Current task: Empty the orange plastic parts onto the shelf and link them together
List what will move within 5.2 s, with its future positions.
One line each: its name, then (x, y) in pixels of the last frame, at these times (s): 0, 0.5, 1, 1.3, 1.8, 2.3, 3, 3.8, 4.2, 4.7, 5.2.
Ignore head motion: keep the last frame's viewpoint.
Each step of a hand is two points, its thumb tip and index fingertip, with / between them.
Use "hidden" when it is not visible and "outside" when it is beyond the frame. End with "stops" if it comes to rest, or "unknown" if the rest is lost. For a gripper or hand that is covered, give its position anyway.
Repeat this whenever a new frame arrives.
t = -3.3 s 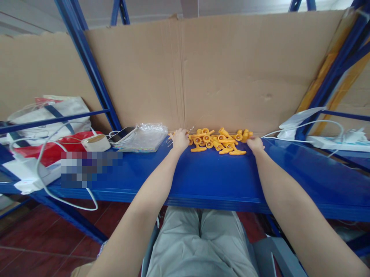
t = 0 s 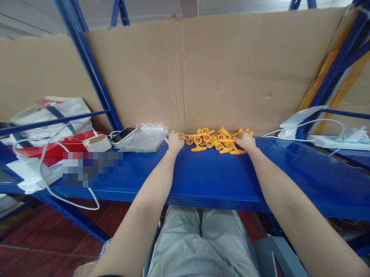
orange T-handle corkscrew: hidden (213, 124) (198, 131) (194, 130) (195, 130) (195, 131) (195, 133) (202, 138) stops
orange plastic corkscrew sleeve: (238, 136) (228, 124) (211, 130) (212, 133) (213, 134) (212, 132) (211, 135) (212, 132) (213, 132) (216, 130) (215, 133)
left hand: (179, 138)/(183, 134) (197, 134)/(202, 129) (201, 134)/(204, 131) (200, 135)/(204, 133) (202, 136)/(207, 136) (203, 133)/(205, 137) (201, 133)/(200, 141) (206, 133)/(206, 140) (208, 135)/(211, 139) (207, 135)/(213, 137) (207, 138)/(207, 136)
right hand: (234, 137)/(237, 134) (228, 129)/(227, 123) (213, 134)/(211, 128) (212, 136)/(210, 133) (210, 137)/(210, 135) (214, 133)/(210, 133) (210, 137)/(208, 134) (216, 130)/(209, 131) (219, 129)/(210, 127) (222, 127)/(215, 125) (219, 134)/(212, 131)

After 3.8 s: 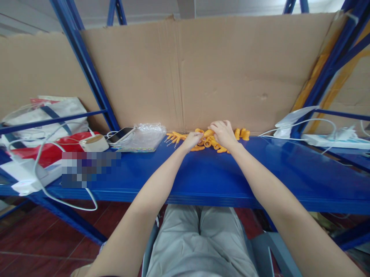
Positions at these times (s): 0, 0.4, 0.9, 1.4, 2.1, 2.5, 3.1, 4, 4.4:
orange T-handle corkscrew: (199, 138) (199, 141) (199, 139) (199, 140) (200, 137) (196, 137) (188, 134) (178, 133) (176, 134)
orange plastic corkscrew sleeve: (209, 132) (211, 132) (214, 130) (212, 133) (215, 128) (237, 123) (241, 138) stops
left hand: (203, 133)/(204, 140) (206, 135)/(208, 139) (205, 134)/(210, 137) (205, 138)/(205, 136) (205, 134)/(208, 132) (201, 135)/(205, 132) (191, 135)/(192, 134) (180, 144)/(184, 135) (179, 140)/(183, 137)
right hand: (214, 130)/(207, 131) (216, 128)/(208, 127) (220, 127)/(212, 125) (216, 134)/(210, 131) (221, 126)/(213, 123) (237, 126)/(237, 121) (242, 142)/(241, 141) stops

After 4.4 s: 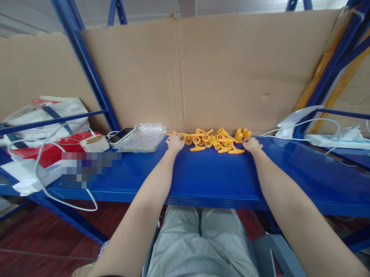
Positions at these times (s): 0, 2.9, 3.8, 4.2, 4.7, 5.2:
orange T-handle corkscrew: hidden (191, 128) (208, 119) (200, 126) (195, 129) (199, 133)
orange plastic corkscrew sleeve: hidden (179, 132) (210, 132) (215, 131) (212, 134) (211, 133)
left hand: (180, 140)/(184, 137) (179, 130)/(182, 131) (208, 136)/(208, 138) (203, 134)/(208, 129) (199, 135)/(204, 135) (201, 137)/(203, 139)
right hand: (242, 142)/(240, 141) (242, 141)/(239, 142) (208, 127)/(207, 130) (211, 128)/(213, 130) (205, 137)/(206, 138) (209, 135)/(207, 134)

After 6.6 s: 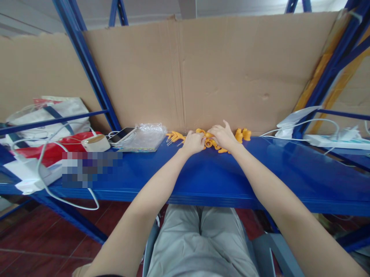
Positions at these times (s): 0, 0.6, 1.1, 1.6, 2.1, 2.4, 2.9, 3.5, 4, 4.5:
orange T-handle corkscrew: (199, 138) (194, 134) (184, 133) (183, 132) (179, 134) (178, 134) (178, 134) (178, 134) hidden hidden
orange plastic corkscrew sleeve: (210, 135) (246, 136) stops
left hand: (205, 138)/(203, 141) (197, 131)/(196, 137) (186, 132)/(187, 130) (183, 140)/(185, 136) (184, 142)/(186, 143) (184, 144)/(185, 142) (185, 144)/(186, 141) (191, 141)/(198, 133) (191, 143)/(197, 132) (189, 141)/(190, 138)
right hand: (211, 135)/(205, 136) (242, 134)/(245, 133) (247, 141)/(247, 140) (246, 142)/(244, 140) stops

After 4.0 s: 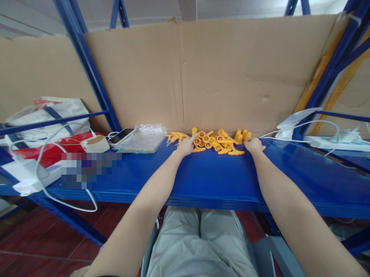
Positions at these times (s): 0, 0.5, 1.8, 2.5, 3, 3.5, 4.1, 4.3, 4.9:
orange T-handle corkscrew: hidden (190, 139) (197, 131) (196, 131) (194, 131) (194, 131) (192, 132) stops
left hand: (191, 144)/(197, 133) (189, 142)/(190, 139) (204, 130)/(200, 129) (199, 128)/(197, 131) (196, 127)/(193, 131) (197, 127)/(194, 131) (193, 127)/(191, 130) (194, 126)/(192, 130) (192, 129)/(191, 131)
right hand: (246, 142)/(244, 141) (246, 141)/(244, 141) (207, 136)/(205, 135) (209, 135)/(208, 132) (205, 136)/(205, 134) (208, 135)/(206, 132) (207, 135)/(203, 132) (208, 135)/(204, 132) (211, 131)/(205, 131)

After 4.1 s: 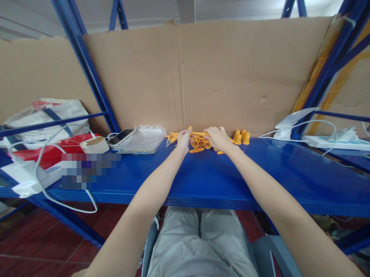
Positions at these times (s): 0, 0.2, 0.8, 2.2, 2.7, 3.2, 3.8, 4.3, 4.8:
orange T-handle corkscrew: (191, 132) (190, 132) (190, 134) (176, 130) (172, 134) (175, 134) (179, 133) (177, 135) (175, 135)
orange plastic corkscrew sleeve: (205, 135) (205, 134) (206, 133) (247, 136) stops
left hand: (192, 127)/(190, 131) (193, 126)/(191, 131) (191, 129)/(190, 132) (178, 126)/(176, 131) (177, 133)/(173, 132) (182, 138)/(180, 133) (180, 139)/(180, 137) (181, 145)/(180, 137) (179, 145)/(178, 135)
right hand: (206, 135)/(203, 133) (207, 135)/(203, 132) (210, 132)/(204, 131) (244, 138)/(246, 137) (242, 142)/(246, 141) (242, 141)/(251, 138) (242, 141)/(249, 138) (241, 141)/(247, 138) unknown

